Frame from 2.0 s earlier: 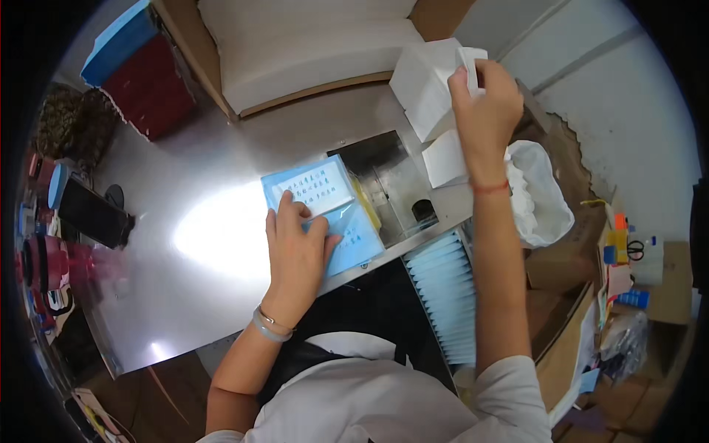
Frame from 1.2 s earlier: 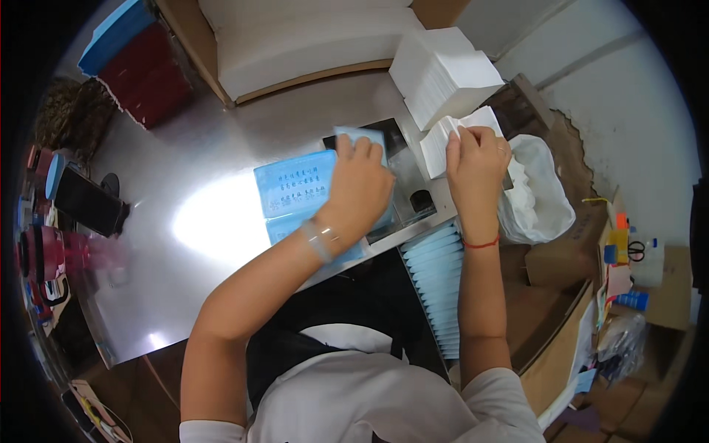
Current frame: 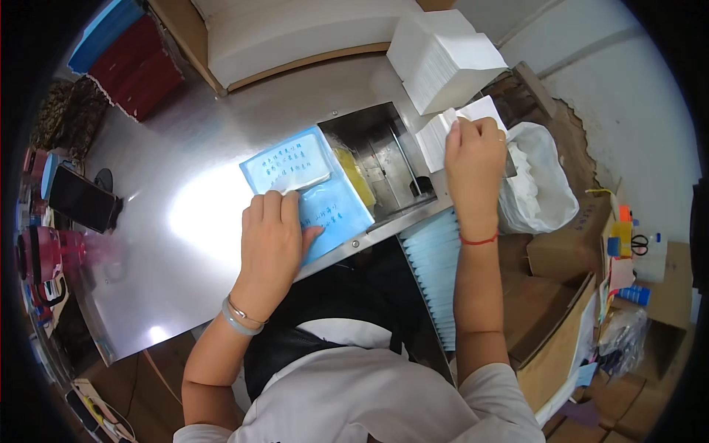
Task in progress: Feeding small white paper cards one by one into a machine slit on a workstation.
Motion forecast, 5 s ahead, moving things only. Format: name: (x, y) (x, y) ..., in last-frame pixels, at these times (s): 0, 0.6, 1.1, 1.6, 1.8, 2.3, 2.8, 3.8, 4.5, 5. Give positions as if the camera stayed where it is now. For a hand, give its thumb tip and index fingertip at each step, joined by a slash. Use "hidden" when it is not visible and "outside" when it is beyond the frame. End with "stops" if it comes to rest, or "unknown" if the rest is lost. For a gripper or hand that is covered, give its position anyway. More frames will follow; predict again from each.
blue printed plastic pouch: (307, 195) (308, 201) (353, 155) (396, 168) (396, 168) hidden hidden hidden hidden hidden
blue printed plastic pouch: hidden hidden (301, 192) (300, 192) (294, 190) (305, 182) (307, 197) (398, 165) hidden hidden
blue printed plastic pouch: hidden hidden hidden hidden hidden hidden hidden (311, 184) (315, 187) (319, 201)
folded white tissue: (468, 115) (301, 179) hidden hidden hidden hidden hidden hidden hidden hidden
folded white tissue: hidden hidden (465, 119) (299, 225) (289, 193) (287, 156) hidden hidden hidden hidden
folded white tissue: hidden hidden hidden hidden hidden (463, 119) (288, 171) hidden hidden hidden
folded white tissue: hidden hidden hidden hidden hidden hidden hidden (293, 237) (301, 155) (302, 160)
folded white tissue: hidden hidden hidden hidden hidden hidden hidden hidden (459, 120) (297, 141)
left hand: (306, 230)/(296, 195) (316, 228)/(289, 217) (382, 171)/(369, 169) (283, 242)/(272, 202) (296, 240)/(292, 198) (294, 227)/(293, 184) (304, 225)/(275, 213) (280, 237)/(281, 196) (310, 224)/(292, 203) (317, 220)/(297, 203)
right hand: (452, 131)/(457, 126) (325, 176)/(320, 162) (447, 143)/(452, 129) (297, 245)/(278, 235) (314, 200)/(305, 191) (450, 133)/(456, 126) (320, 173)/(310, 160) (306, 249)/(286, 234) (442, 134)/(449, 131) (320, 160)/(317, 141)

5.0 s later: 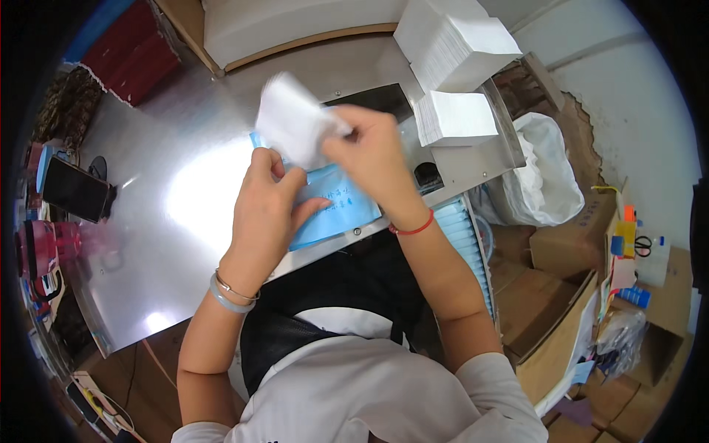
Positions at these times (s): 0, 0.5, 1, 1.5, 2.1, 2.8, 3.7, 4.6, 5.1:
blue printed plastic pouch: (319, 186) (315, 185) (360, 137) (404, 153) hidden hidden hidden hidden hidden
blue printed plastic pouch: hidden hidden (308, 178) (307, 172) (319, 173) (324, 175) (409, 158) hidden hidden
blue printed plastic pouch: hidden hidden hidden hidden hidden hidden (300, 168) (323, 186) (316, 174)
folded white tissue: (297, 122) (317, 185) hidden hidden hidden hidden hidden hidden hidden
folded white tissue: hidden hidden (458, 106) (302, 165) (305, 141) (312, 143) hidden hidden hidden
folded white tissue: hidden hidden hidden hidden (469, 112) (337, 201) hidden hidden hidden
folded white tissue: hidden hidden hidden hidden hidden hidden (293, 168) (302, 151) (307, 142)
folded white tissue: hidden hidden hidden hidden hidden hidden hidden (297, 129) (431, 122)
left hand: (317, 206)/(297, 187) (318, 203)/(294, 189) (393, 167)/(389, 163) (290, 226)/(287, 176) (315, 213)/(296, 194) (319, 189)/(303, 179) (289, 219)/(298, 183) (317, 209)/(301, 193) (316, 211)/(302, 195)
right hand: (321, 143)/(318, 122) (357, 182)/(340, 182) (441, 128)/(444, 113) (314, 184)/(307, 169) (451, 127)/(456, 125) (381, 144)/(370, 132) (326, 169)/(319, 153) (347, 111)/(358, 104) (414, 126)/(435, 113)

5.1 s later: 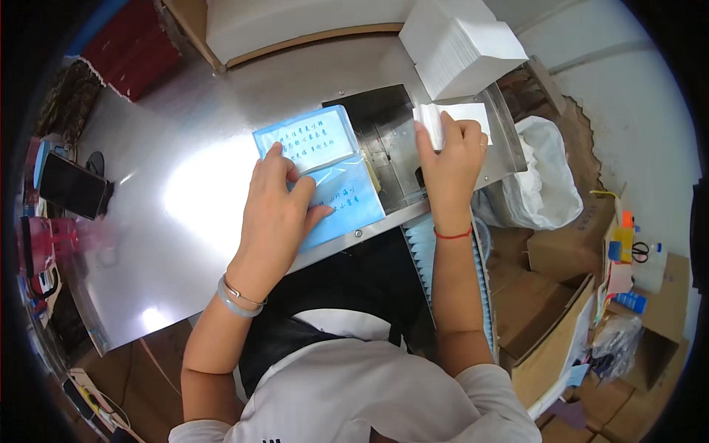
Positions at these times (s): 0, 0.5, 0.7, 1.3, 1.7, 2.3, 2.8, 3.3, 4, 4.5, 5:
small stack of white tissues: (456, 122) (458, 118) (460, 117) (456, 131) (456, 131) (456, 131) (456, 131) (456, 131) (464, 138) (487, 36) hidden
blue printed plastic pouch: (319, 175) (322, 173) (322, 172) (323, 177) (321, 176) (407, 152) (407, 152) hidden hidden hidden hidden
blue printed plastic pouch: hidden hidden hidden hidden hidden (316, 178) (312, 171) (315, 172) (348, 134) (408, 146) (408, 146)
blue printed plastic pouch: hidden hidden hidden hidden hidden hidden hidden hidden (282, 172) (316, 176) (323, 191)
folded white tissue: hidden hidden (458, 117) (341, 94) (334, 198) hidden hidden hidden hidden hidden hidden
folded white tissue: hidden hidden hidden hidden (432, 125) (447, 140) (298, 146) (301, 140) (335, 102) hidden hidden
left hand: (316, 211)/(303, 195) (316, 209)/(301, 196) (317, 210)/(301, 194) (322, 198)/(304, 188) (321, 177)/(307, 170) (279, 210)/(294, 182) (296, 221)/(304, 183) (318, 205)/(299, 187) (376, 155)/(361, 151) (320, 208)/(325, 175) (316, 226)/(314, 198)
right hand: (418, 127)/(439, 115) (428, 126)/(483, 89) (433, 133)/(454, 111) (363, 121)/(379, 102) (415, 127)/(427, 118) (427, 158)/(421, 129) (425, 67)/(421, 55) (465, 24)/(479, 23) (477, 123)/(492, 124) (484, 24)/(507, 12) (472, 45)/(477, 43)

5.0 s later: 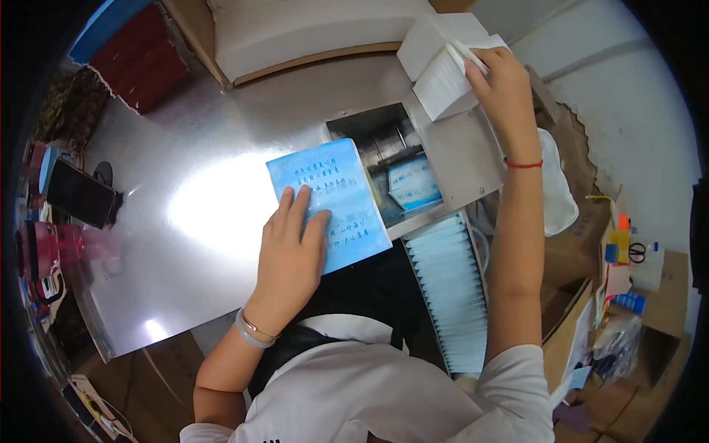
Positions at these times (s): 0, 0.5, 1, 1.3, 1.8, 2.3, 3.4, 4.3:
blue printed plastic pouch: (329, 206) (327, 203) (305, 190) (317, 195) (320, 193) (319, 201) (409, 173) hidden
blue printed plastic pouch: hidden hidden hidden hidden hidden hidden (310, 191) (324, 190)
folded white tissue: (474, 55) (481, 55) (299, 193) (303, 170) (310, 163) (310, 171) hidden hidden
folded white tissue: hidden hidden hidden (474, 52) (474, 49) (333, 228) hidden hidden
folded white tissue: hidden hidden hidden hidden hidden hidden (319, 200) (312, 160)
left hand: (321, 238)/(319, 212) (309, 241)/(317, 213) (310, 244)/(311, 219) (314, 241)/(317, 204) (326, 223)/(308, 207) (319, 211)/(302, 198) (295, 234)/(292, 194) (327, 221)/(310, 206)
right hand: (466, 63)/(471, 61) (467, 73)/(463, 55) (333, 194)/(325, 184) (454, 60)/(456, 48) (466, 55)/(475, 54) (370, 148)/(363, 137) (313, 228)/(300, 212) (421, 109)/(437, 98)

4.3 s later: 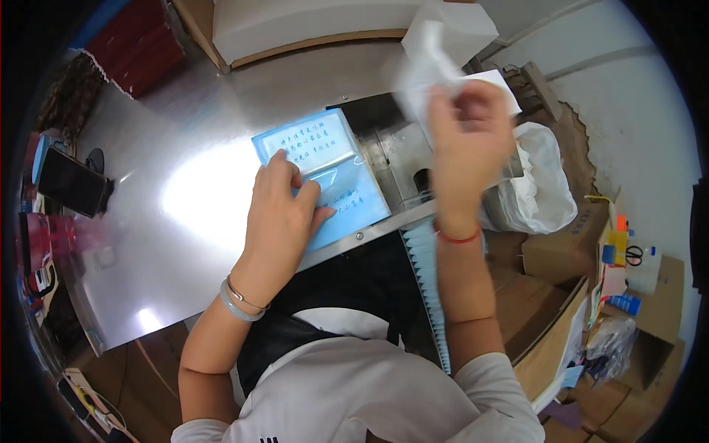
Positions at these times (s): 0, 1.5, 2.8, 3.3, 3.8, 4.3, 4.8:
blue printed plastic pouch: (322, 177) (413, 168) hidden hidden hidden hidden hidden
blue printed plastic pouch: hidden (306, 169) (369, 150) (406, 154) (406, 154) hidden hidden
blue printed plastic pouch: hidden hidden (297, 174) (316, 182) (305, 179) (305, 170) (311, 171)
folded white tissue: hidden hidden (467, 95) (445, 112) (325, 150) (296, 151) (296, 139)
left hand: (324, 210)/(306, 194) (296, 228)/(307, 193) (383, 164)/(372, 156) (289, 220)/(301, 180) (286, 220)/(289, 181) (294, 216)/(304, 184) (308, 210)/(291, 191)
right hand: (427, 97)/(444, 86) (329, 172)/(315, 159) (450, 104)/(455, 96) (442, 144)/(433, 116) (328, 188)/(301, 166) (368, 170)/(355, 153) (455, 102)/(462, 100)

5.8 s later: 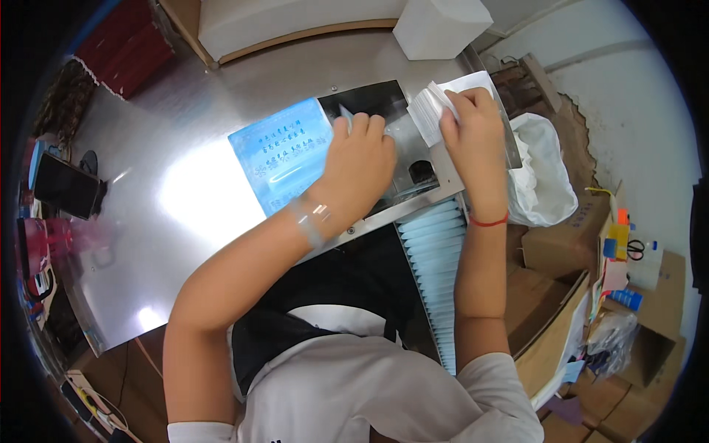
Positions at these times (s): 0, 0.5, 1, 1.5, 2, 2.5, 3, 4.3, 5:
blue printed plastic pouch: (357, 135) (401, 147) hidden hidden hidden hidden hidden hidden hidden
blue printed plastic pouch: (288, 162) (286, 169) (288, 159) (300, 164) (301, 173) (355, 136) (401, 143) hidden hidden
blue printed plastic pouch: hidden hidden hidden hidden hidden (297, 167) (305, 169) (319, 180) (353, 135)
folded white tissue: (456, 94) (300, 147) (279, 140) (284, 133) (292, 136) hidden hidden hidden hidden
folded white tissue: hidden hidden hidden (453, 94) (295, 174) hidden hidden hidden hidden
folded white tissue: hidden hidden hidden hidden hidden (446, 97) (311, 209) hidden hidden
left hand: (370, 161)/(373, 152) (272, 216)/(264, 166) (267, 213)/(270, 179) (299, 203)/(282, 181) (308, 199)/(283, 182) (383, 157)/(377, 155) (290, 219)/(295, 183) (315, 205)/(290, 194) (379, 157)/(377, 149)
right hand: (447, 114)/(446, 98) (301, 179)/(281, 162) (311, 161)/(293, 149) (442, 99)/(448, 95) (332, 170)/(315, 166) (435, 112)/(437, 104) (354, 185)/(333, 159) (311, 135)/(325, 91) (438, 127)/(441, 116)

